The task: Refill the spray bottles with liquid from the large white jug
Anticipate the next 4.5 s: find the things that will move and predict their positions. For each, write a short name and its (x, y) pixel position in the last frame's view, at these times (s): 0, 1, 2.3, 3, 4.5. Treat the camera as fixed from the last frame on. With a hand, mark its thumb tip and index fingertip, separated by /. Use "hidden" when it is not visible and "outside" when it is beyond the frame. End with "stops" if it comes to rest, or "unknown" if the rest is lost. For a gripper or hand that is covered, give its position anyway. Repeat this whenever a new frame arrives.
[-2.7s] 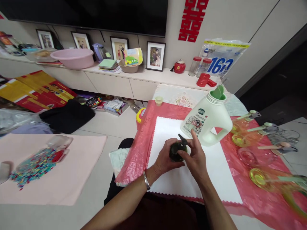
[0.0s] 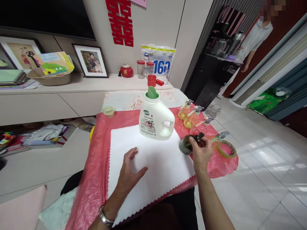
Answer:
dark green bottle: (188, 144) (193, 141) (189, 146) stops
left hand: (145, 164)/(135, 149) (143, 163)/(136, 149) (114, 170)/(100, 157) (131, 170)/(128, 156) (129, 167)/(133, 167)
right hand: (191, 136)/(198, 138) (185, 142)/(203, 137) (147, 165)/(150, 154) (148, 163)/(150, 157) (138, 167)/(145, 176)

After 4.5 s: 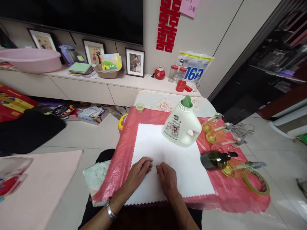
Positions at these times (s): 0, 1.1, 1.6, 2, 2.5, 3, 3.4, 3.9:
left hand: (151, 161)/(152, 162) (144, 161)/(150, 145) unknown
right hand: (157, 164)/(160, 174) (173, 162)/(179, 145) (175, 162)/(181, 145) (175, 162)/(181, 145) (176, 161)/(182, 145) (176, 161)/(182, 144) (177, 158)/(185, 142) unknown

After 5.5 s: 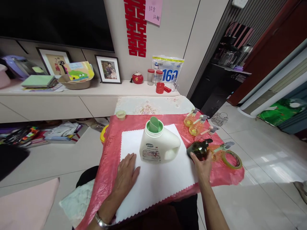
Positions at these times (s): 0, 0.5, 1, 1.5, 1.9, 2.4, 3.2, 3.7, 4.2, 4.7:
dark green bottle: (197, 151) (196, 152) (168, 195) (147, 210) (149, 203) (151, 196) (168, 195) (182, 146) (154, 124) (150, 119)
black pump head with tube: (208, 142) (206, 141) (181, 176) (143, 194) (147, 182) (137, 179) (88, 151) (121, 157) (122, 155) (122, 155)
left hand: (136, 166)/(136, 155) (136, 169)/(137, 158) (162, 191)/(167, 170) (153, 205)/(160, 180) (149, 195)/(158, 181) (158, 196)/(155, 179) (95, 142)/(104, 140) (126, 150)/(131, 150) (126, 152)/(132, 151) (127, 152)/(132, 152)
right hand: (193, 150)/(204, 148) (190, 152)/(201, 148) (177, 208)/(171, 173) outside/(146, 192) outside/(147, 181) (159, 229)/(151, 170) (184, 206)/(174, 171) (189, 154)/(197, 126) (177, 132)/(178, 108) (180, 125)/(173, 106)

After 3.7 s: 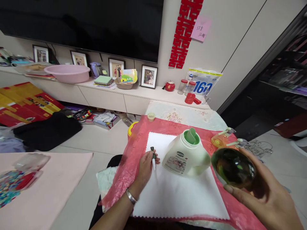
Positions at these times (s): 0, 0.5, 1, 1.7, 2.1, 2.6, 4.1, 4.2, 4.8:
dark green bottle: (234, 168) (222, 142) (218, 136) (219, 133) (220, 132) (222, 130) (224, 128) (224, 127) (225, 125)
right hand: (228, 180)/(240, 151) (219, 151)/(223, 126) (222, 144)/(219, 123) (224, 141)/(218, 120) (224, 140)/(220, 118) (227, 139)/(222, 117) (237, 136)/(226, 113) (238, 136)/(226, 113) (237, 133)/(226, 111)

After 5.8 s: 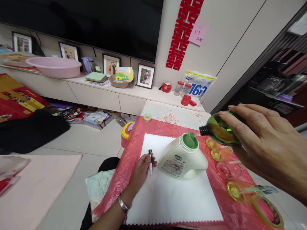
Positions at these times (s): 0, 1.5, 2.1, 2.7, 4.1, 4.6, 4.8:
dark green bottle: (224, 128) (217, 128) (213, 126) (213, 126) (185, 211) (168, 201) (165, 198)
black pump head with tube: (151, 157) (151, 157) (151, 157) (151, 157) (142, 155) (131, 153) (136, 156)
left hand: (151, 156)/(152, 156) (151, 156)/(153, 156) (151, 156)/(152, 156) (151, 156)/(152, 156) (140, 150)/(143, 152) (130, 148)/(131, 150) (136, 155)/(138, 151)
right hand: (232, 135)/(223, 115) (231, 136)/(213, 121) (229, 134)/(208, 123) (229, 132)/(208, 124) (185, 222)/(187, 185) (165, 212)/(170, 177) (162, 208)/(169, 174)

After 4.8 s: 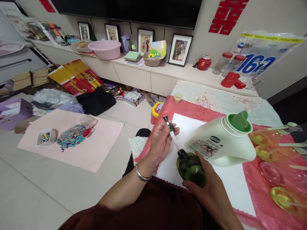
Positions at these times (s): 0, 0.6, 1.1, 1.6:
dark green bottle: (191, 170) (189, 164) (188, 166) (186, 166)
black pump head with tube: (170, 127) (176, 135) (178, 137) (178, 137)
left hand: (170, 125)/(171, 123) (180, 140)/(181, 137) (183, 146)/(181, 139) (184, 146)/(181, 138)
right hand: (188, 176)/(197, 152) (184, 169)/(195, 149) stops

